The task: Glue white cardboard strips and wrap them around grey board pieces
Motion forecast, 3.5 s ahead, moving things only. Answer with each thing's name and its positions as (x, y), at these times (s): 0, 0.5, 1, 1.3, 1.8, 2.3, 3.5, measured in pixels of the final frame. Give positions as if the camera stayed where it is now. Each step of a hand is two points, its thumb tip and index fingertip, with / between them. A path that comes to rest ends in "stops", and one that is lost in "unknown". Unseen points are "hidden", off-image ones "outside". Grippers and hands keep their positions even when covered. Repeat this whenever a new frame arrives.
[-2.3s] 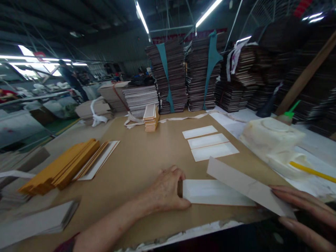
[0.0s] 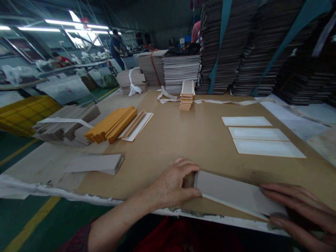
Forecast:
white cardboard strip: (234, 204) (231, 202) (233, 201) (232, 196) (233, 191) stops
grey board piece: (236, 194) (234, 194) (235, 194) (231, 191) stops
left hand: (202, 197)/(203, 172) (201, 193)/(204, 174) (198, 191)/(203, 175) (198, 186)/(204, 174) (198, 184)/(203, 174) (198, 185)/(202, 174) (206, 204)/(222, 194)

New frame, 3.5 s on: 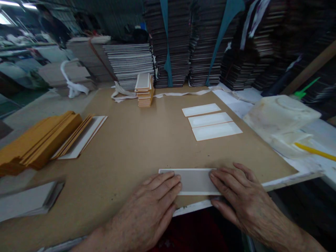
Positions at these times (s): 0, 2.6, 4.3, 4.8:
grey board piece: (25, 200) (25, 200) (49, 196) (43, 196)
left hand: (169, 204)/(183, 187) (146, 170)/(153, 165) (18, 231)/(38, 199) (11, 230)/(27, 201)
right hand: (213, 198)/(208, 180) (191, 112)/(188, 108) unknown

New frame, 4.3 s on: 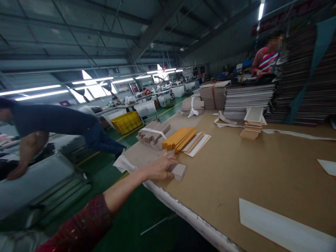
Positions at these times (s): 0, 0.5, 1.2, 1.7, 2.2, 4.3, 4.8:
white cardboard strip: (286, 228) (286, 228) (286, 228) (289, 234) (296, 244) outside outside
grey board piece: (172, 167) (171, 166) (266, 231) outside (335, 224) (298, 225) (300, 229)
left hand: (173, 178)/(180, 167) (173, 175)/(177, 165) outside/(288, 249) (247, 224)/(245, 190) (254, 226)/(253, 197) (252, 218)/(255, 202) (250, 217)/(254, 203)

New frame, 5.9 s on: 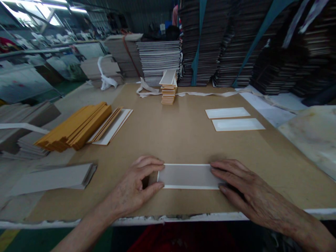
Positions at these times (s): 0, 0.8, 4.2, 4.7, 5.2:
grey board piece: (54, 178) (54, 178) (57, 186) (51, 185) (133, 193)
left hand: (162, 182)/(167, 171) (167, 196)/(174, 178) (65, 202)/(79, 172) (61, 198)/(71, 173) (150, 225)/(152, 187)
right hand: (224, 188)/(210, 173) (216, 198)/(209, 178) unknown

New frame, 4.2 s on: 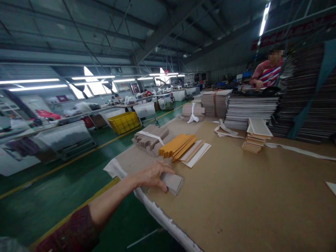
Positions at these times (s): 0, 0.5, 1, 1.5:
grey board piece: (166, 178) (165, 176) (242, 232) outside
left hand: (171, 194)/(177, 177) (171, 190)/(175, 175) outside/(257, 241) (273, 242)/(269, 236)

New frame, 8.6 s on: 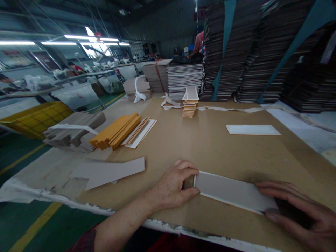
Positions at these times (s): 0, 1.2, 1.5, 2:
white cardboard strip: (234, 195) (229, 192) stops
grey board piece: (235, 191) (229, 189) stops
left hand: (200, 194)/(203, 176) (198, 188)/(203, 177) (195, 186)/(201, 176) (195, 186)/(202, 176)

